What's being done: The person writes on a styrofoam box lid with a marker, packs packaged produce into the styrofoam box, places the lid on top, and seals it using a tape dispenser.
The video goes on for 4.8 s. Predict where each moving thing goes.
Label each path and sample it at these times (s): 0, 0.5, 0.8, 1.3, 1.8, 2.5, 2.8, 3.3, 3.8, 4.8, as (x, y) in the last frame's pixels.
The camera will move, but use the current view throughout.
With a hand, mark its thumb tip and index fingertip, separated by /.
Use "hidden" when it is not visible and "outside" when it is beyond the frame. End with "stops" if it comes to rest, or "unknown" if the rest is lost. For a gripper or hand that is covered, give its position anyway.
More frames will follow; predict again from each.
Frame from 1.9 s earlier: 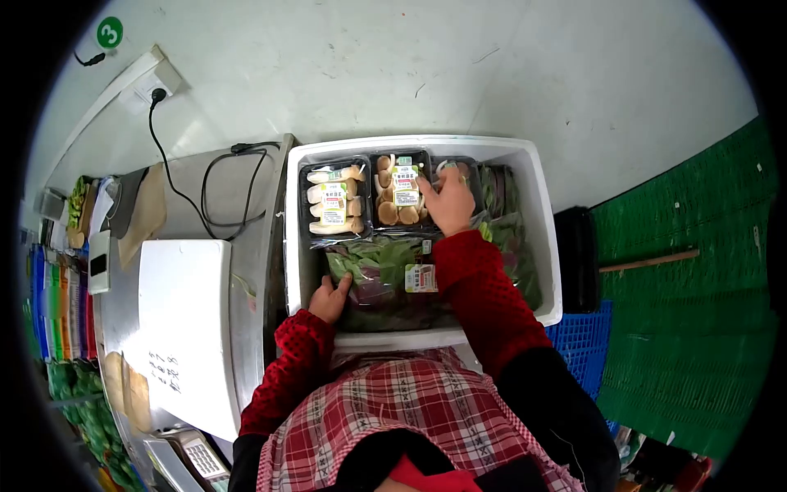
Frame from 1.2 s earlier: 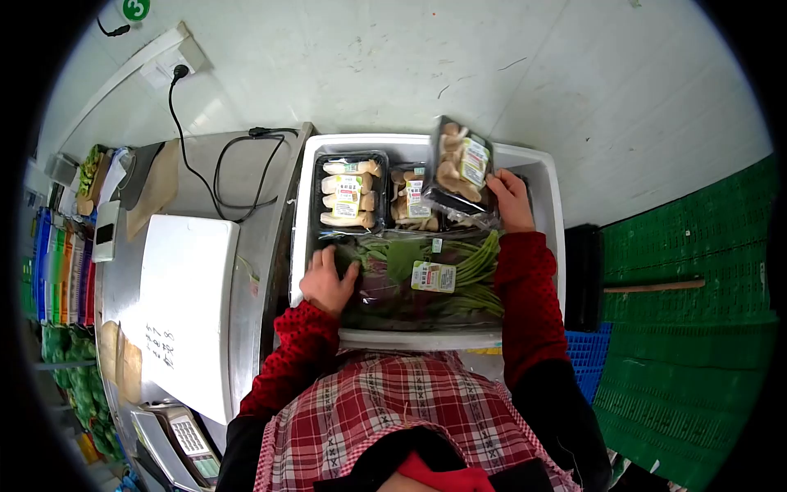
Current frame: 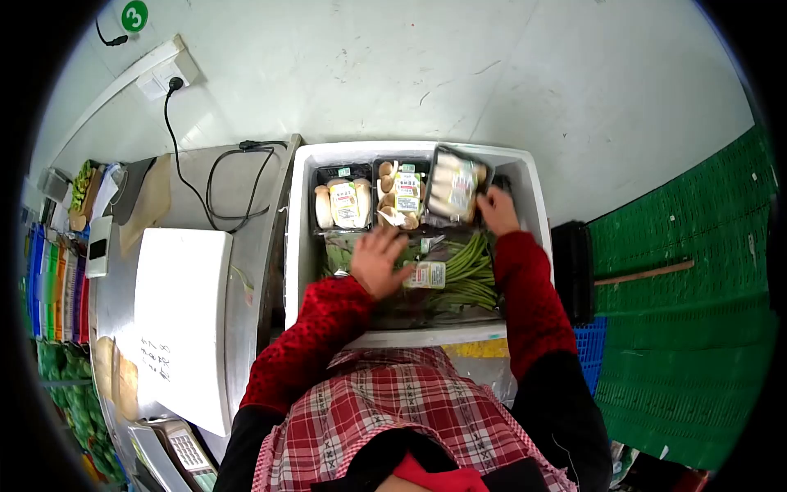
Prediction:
white styrofoam lid with handwriting: (182, 326) (182, 326) (182, 326) (182, 326) (185, 317) (147, 348) (292, 310) (415, 291) (409, 291) (349, 328)
left hand: (410, 265)/(400, 236) (412, 266)/(407, 236) (406, 225)/(395, 190) (229, 301)/(196, 298) (201, 403)/(203, 416) (196, 443)/(201, 442) (245, 404)/(238, 392) (308, 305)/(282, 301) (314, 328)/(301, 329) unknown
right hand: (477, 197)/(490, 206) (482, 186)/(499, 185) (434, 195)/(449, 171) (493, 266)/(497, 249) (292, 260)/(289, 240) (217, 212)/(211, 185) (555, 224)/(551, 208) (556, 286)/(558, 288) (553, 284)/(547, 280) unknown

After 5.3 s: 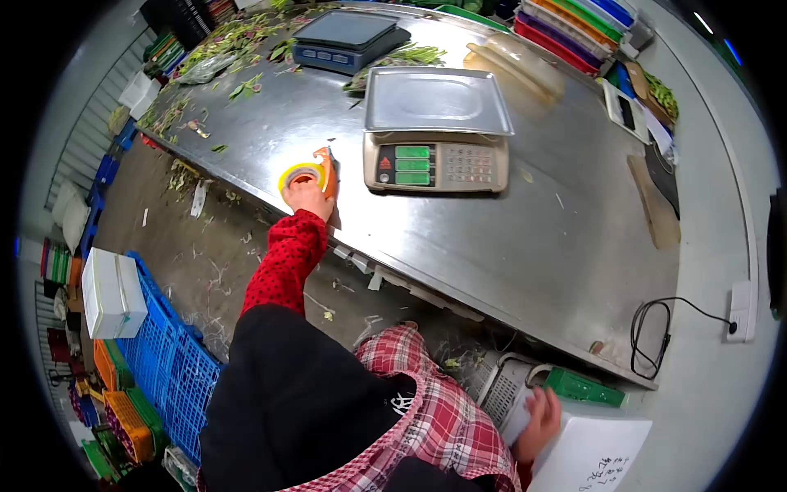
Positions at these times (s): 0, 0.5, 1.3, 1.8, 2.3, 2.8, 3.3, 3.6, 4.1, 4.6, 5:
orange tape dispenser with yellowish tape roll: (310, 180) (522, 319) outside (592, 483) (625, 486) (623, 483) (625, 481) (624, 483) (627, 480) (627, 465) (629, 470)
left hand: (329, 198)/(310, 186) (503, 363)/(518, 341) (600, 483)/(590, 488) (602, 458)/(600, 461) (607, 390)/(603, 393) (586, 403)/(585, 401) (587, 414)/(587, 413) (586, 417)/(587, 416) (599, 418)/(596, 415) (595, 384)/(590, 382) (601, 377)/(594, 376)
right hand: (539, 402)/(546, 393) (521, 325)/(534, 316) outside/(609, 490) outside/(615, 481) outside/(648, 478) outside/(645, 475) outside/(646, 472) outside/(645, 473) outside/(648, 471) (619, 481)/(648, 458) (624, 481)/(654, 458)

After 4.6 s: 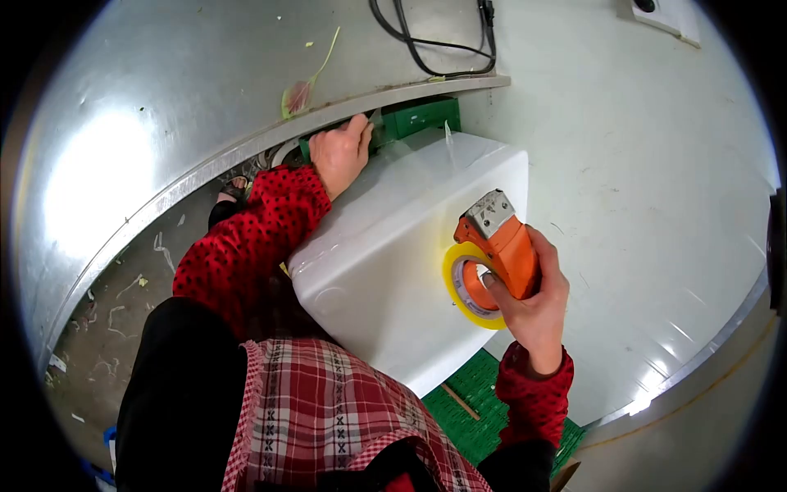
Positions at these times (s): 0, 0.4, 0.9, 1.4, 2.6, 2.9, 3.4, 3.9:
orange tape dispenser with yellowish tape roll: (489, 261) (496, 278) (504, 282) (504, 280) (473, 296) (497, 306) (504, 353) (459, 330)
left hand: (372, 128)/(363, 130) (366, 120)/(355, 125) (349, 143)/(343, 143) (372, 181)/(358, 135) (413, 244)/(437, 180) (414, 243)/(435, 177) (338, 133)/(350, 98) (454, 208)/(502, 210)
right hand: (492, 281)/(526, 233) (498, 292)/(537, 240) (508, 295)/(534, 247) (512, 275)/(523, 247) (474, 300)/(490, 272) (495, 319)/(521, 284) (499, 361)/(523, 341) (453, 342)/(484, 324)

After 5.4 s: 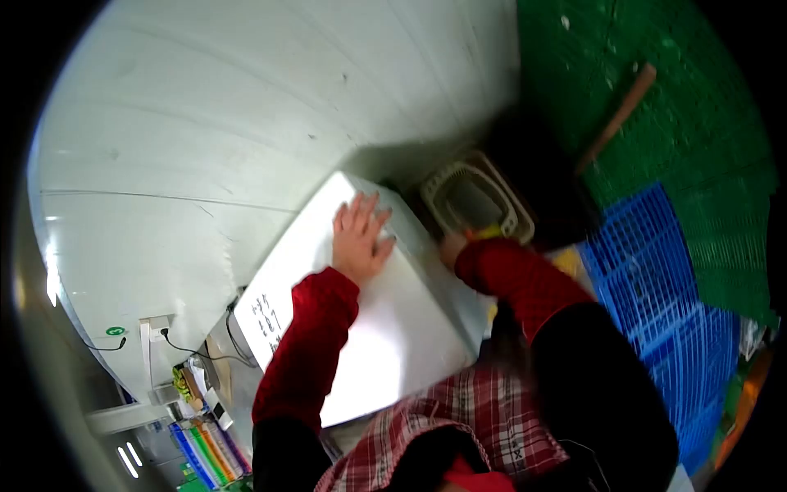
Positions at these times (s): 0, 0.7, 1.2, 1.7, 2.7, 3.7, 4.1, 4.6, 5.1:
white styrofoam lid with handwriting: (338, 301) (321, 335) (343, 336) (355, 316) stops
orange tape dispenser with yellowish tape roll: (480, 234) (476, 381) (490, 314) (359, 438) (240, 330) (351, 405) (491, 414) (512, 376) (534, 326)
left hand: (390, 241)/(388, 211) (252, 284)/(247, 285) (253, 327)/(259, 337) (323, 437)/(337, 415) (265, 266)/(271, 265) (272, 307)/(264, 287) (442, 375)/(433, 341) (440, 372)/(434, 342) (433, 369)/(434, 340)
right hand: (451, 260)/(456, 253) (484, 392)/(475, 362) (494, 320)/(485, 296) (369, 440)/(366, 416) (237, 338)/(230, 306) (358, 419)/(340, 387) (499, 426)/(492, 411) (452, 365)/(455, 358) (562, 326)/(551, 308)

